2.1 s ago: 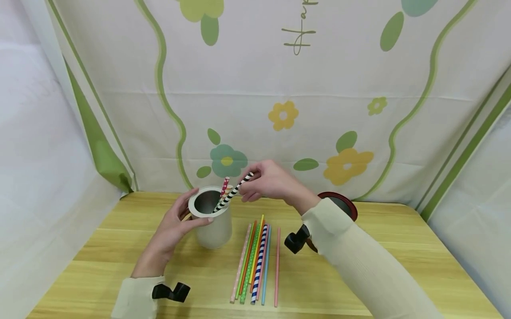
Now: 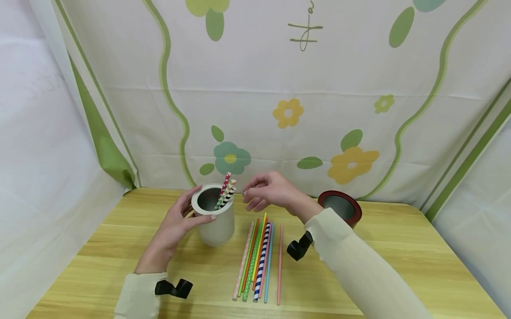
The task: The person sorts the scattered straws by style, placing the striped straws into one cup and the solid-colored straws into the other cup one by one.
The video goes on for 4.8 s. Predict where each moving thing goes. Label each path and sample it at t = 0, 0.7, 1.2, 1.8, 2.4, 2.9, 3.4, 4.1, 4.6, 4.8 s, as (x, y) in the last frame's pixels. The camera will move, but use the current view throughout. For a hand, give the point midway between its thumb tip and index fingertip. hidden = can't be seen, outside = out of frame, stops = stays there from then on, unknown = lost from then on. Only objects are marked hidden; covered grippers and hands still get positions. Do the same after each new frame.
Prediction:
blue and white striped straw: (262, 261) (262, 261) (262, 261) (263, 260) (269, 261) (275, 238) (277, 219) (275, 194) (273, 180) (268, 176)
right hand: (243, 196) (254, 226) (264, 240) (265, 244) (268, 245) (271, 213) (277, 194) (287, 177) (290, 167) (287, 164)

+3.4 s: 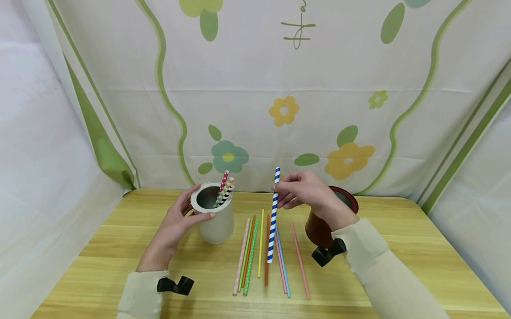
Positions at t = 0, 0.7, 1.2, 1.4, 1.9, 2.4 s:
blue and white striped straw: (274, 214) (271, 190) (268, 176) (264, 173) (250, 175) (243, 179)
right hand: (274, 191) (284, 173) (286, 164) (283, 161) (265, 164) (256, 170)

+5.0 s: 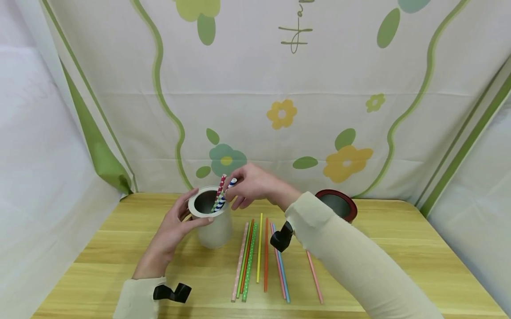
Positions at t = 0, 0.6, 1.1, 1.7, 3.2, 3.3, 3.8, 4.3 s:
right hand: (224, 197) (225, 195) (236, 192) (249, 223) (252, 234) stops

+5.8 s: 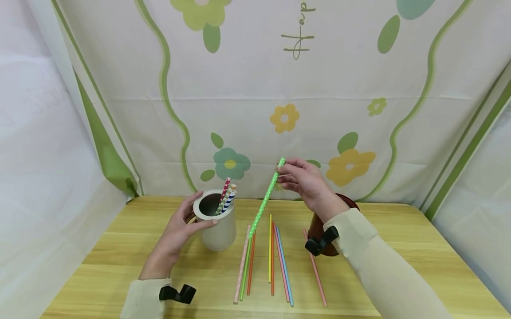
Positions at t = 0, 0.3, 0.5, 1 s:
green straw with white pattern: (266, 198) (257, 187) (249, 181) (238, 192)
right hand: (280, 166) (278, 162) (275, 165) (257, 176)

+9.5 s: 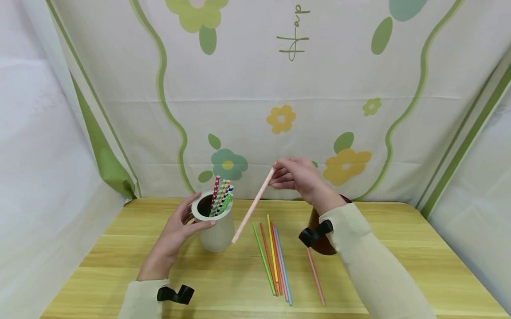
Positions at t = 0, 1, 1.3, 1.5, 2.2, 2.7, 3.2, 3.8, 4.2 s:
pale pink patterned straw: (254, 204) (238, 189) (238, 186) (237, 188) (232, 194) (229, 201) (225, 203) stops
right hand: (273, 169) (269, 162) (267, 162) (264, 164) (246, 176) (239, 191) (231, 194) (225, 195) (228, 192)

